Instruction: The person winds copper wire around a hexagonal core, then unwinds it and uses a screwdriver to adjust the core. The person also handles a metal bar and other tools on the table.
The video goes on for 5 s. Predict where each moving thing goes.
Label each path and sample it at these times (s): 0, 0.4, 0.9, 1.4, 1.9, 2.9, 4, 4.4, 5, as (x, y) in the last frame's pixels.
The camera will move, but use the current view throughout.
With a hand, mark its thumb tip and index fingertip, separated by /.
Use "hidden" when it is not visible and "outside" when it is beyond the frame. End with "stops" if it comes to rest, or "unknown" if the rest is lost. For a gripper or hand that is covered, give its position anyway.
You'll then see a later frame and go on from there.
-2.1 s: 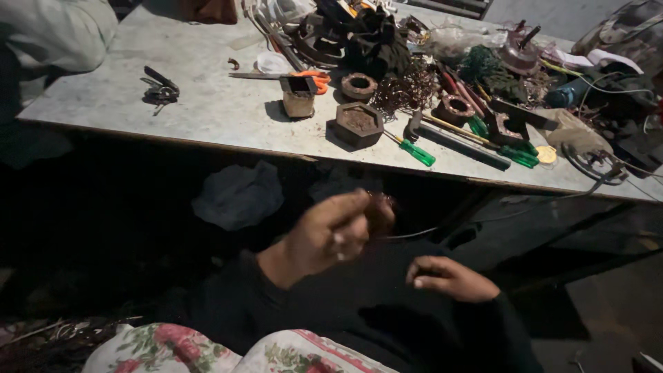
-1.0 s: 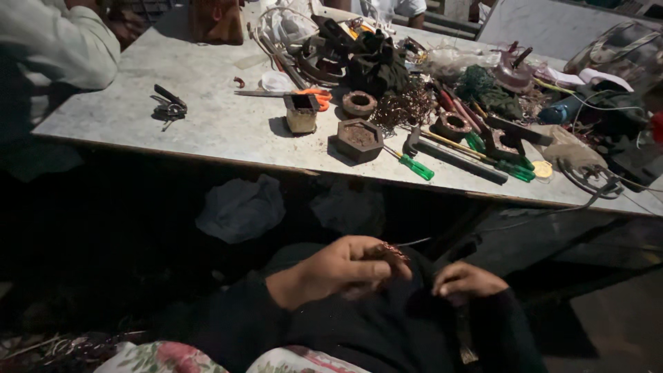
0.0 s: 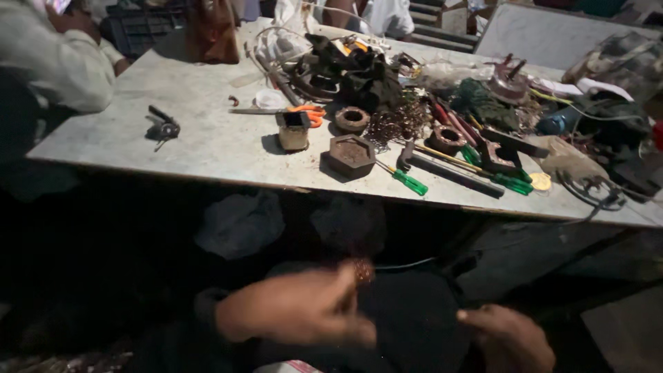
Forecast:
copper wire coil: (360, 275) (360, 256) (283, 204) (384, 267) (372, 264) (374, 260) (393, 276) (379, 290) (364, 271)
left hand: (361, 338)/(364, 274) (289, 257)/(380, 222) (325, 252)/(286, 179) (390, 311)/(401, 274) (388, 284)/(393, 255) (392, 288)/(392, 252) (400, 306)/(402, 280) (394, 315)/(392, 306) (368, 286)/(371, 287)
right hand: (465, 308)/(458, 288) (393, 323)/(395, 280) (418, 336)/(401, 291) (447, 298)/(441, 297) (432, 289)/(431, 274) (502, 353)/(455, 350) (452, 347)/(452, 348) (457, 311)/(473, 261) (500, 323)/(487, 304)

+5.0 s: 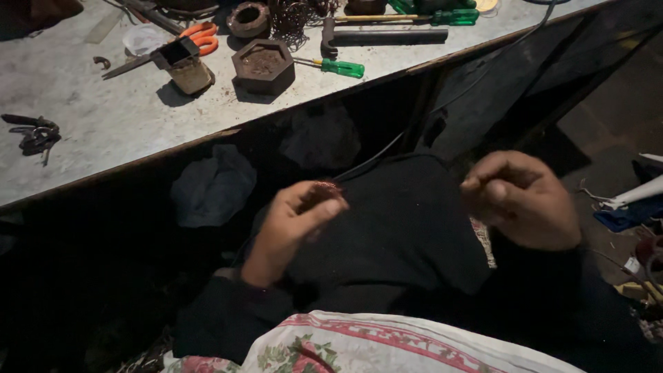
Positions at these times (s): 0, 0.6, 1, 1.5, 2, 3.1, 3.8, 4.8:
copper wire coil: (326, 192) (279, 169) (374, 208) (272, 149) (379, 246) (374, 234) (290, 185) (367, 232)
left hand: (335, 206)/(340, 204) (203, 188)/(281, 155) (381, 228)/(380, 206) (213, 183)/(269, 153) (348, 254)/(391, 247) (379, 246)/(385, 235) (278, 190)/(295, 185) (371, 250)/(388, 240)
right hand: (479, 194)/(462, 178) (390, 202)/(379, 194) (430, 206)/(416, 193) (422, 186)/(409, 176) (410, 212)/(402, 205) (429, 182)/(422, 185) (469, 158)/(465, 155) (436, 169)/(432, 153)

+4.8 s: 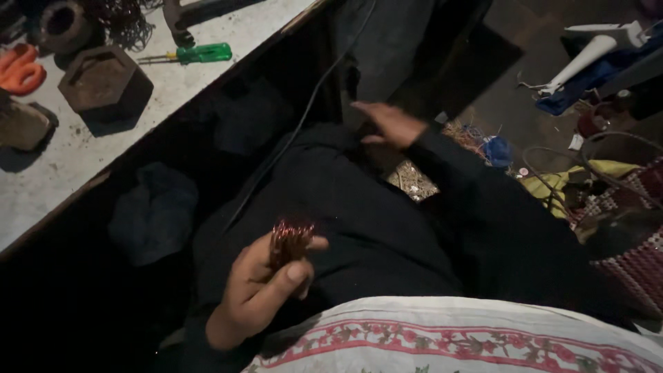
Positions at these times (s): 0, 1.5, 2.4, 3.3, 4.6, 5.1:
copper wire coil: (291, 242) (67, 240) (94, 245) (190, 208) (303, 187) (285, 194)
left hand: (301, 263)/(320, 241) outside/(30, 227) (45, 311)/(78, 204) (162, 221)/(183, 180) (307, 208)/(311, 189) (275, 202)/(282, 176)
right hand: (367, 122)/(359, 105) (323, 202)/(302, 190) (335, 216)/(322, 214) (321, 217)/(289, 184) (325, 175)/(314, 168) (339, 192)/(304, 174)

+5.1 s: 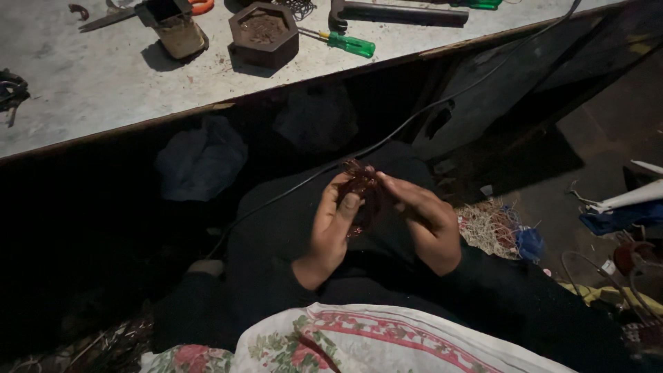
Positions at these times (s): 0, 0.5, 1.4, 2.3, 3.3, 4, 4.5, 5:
copper wire coil: (360, 195) (355, 190) (395, 248) (377, 244) (384, 248) (390, 229) (393, 217) (395, 229)
left hand: (352, 198)/(363, 178) (349, 193)/(361, 178) (403, 272)/(412, 234) (401, 259)/(398, 260) (409, 253)/(414, 255) (412, 245)/(406, 244) (408, 237)/(409, 215) (414, 247)/(395, 252)
right hand: (406, 213)/(388, 184) (393, 222)/(389, 216) (403, 229)/(382, 230) (358, 206)/(351, 202) (384, 241)/(367, 237) (385, 221)/(384, 212) (394, 196)/(393, 185) (396, 223)/(400, 211)

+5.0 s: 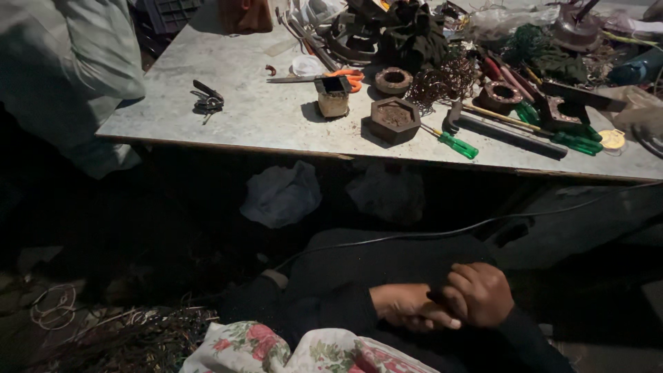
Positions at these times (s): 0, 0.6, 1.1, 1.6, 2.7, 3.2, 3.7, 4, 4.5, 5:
copper wire coil: (439, 297) (423, 273) (411, 256) (401, 230) (340, 207) (363, 193) (403, 199) (404, 262) (374, 241) (349, 228)
grey rectangular bar: (581, 96) (581, 96) (581, 96) (581, 96) hidden (385, 204) (418, 220) (447, 200) (450, 188) (378, 220)
left hand: (453, 322)/(433, 321) (416, 295)/(412, 287) (419, 277)/(410, 261) (395, 218)/(408, 218) (325, 189)/(343, 185) (362, 197)/(363, 187) (407, 214)/(399, 203) (403, 253)/(409, 252) (355, 212)/(379, 216) (328, 203)/(346, 205)
right hand: (443, 290)/(449, 282) (417, 257)/(422, 261) (430, 228)/(415, 228) (510, 172)/(528, 153) (585, 120)/(592, 111) (401, 241)/(397, 205) (423, 265)/(427, 223) (453, 245)/(460, 201) (467, 212)/(451, 184) (386, 266)/(392, 225)

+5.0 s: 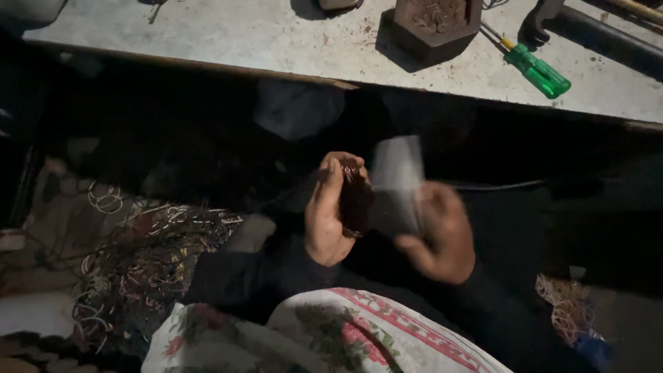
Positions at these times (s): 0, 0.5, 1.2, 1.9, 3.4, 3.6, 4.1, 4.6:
copper wire coil: (353, 199) (341, 184) (379, 203) (375, 200) outside outside outside outside
grey rectangular bar: (398, 186) (439, 150) (463, 141) (455, 134) outside outside stops
square black and beige bobbin: (338, 3) (338, 3) (338, 3) (338, 3) (338, 3) (338, 3) (338, 3) outside
left hand: (325, 161)/(353, 162) (316, 145)/(344, 148) (377, 162)/(399, 176) (380, 159)/(396, 167) outside outside outside (387, 16)/(356, 5)
right hand: (401, 239)/(418, 193) (443, 197)/(456, 152) (468, 184)/(478, 145) (458, 181)/(471, 143) outside outside (586, 124)/(622, 97) (521, 112)/(520, 96)

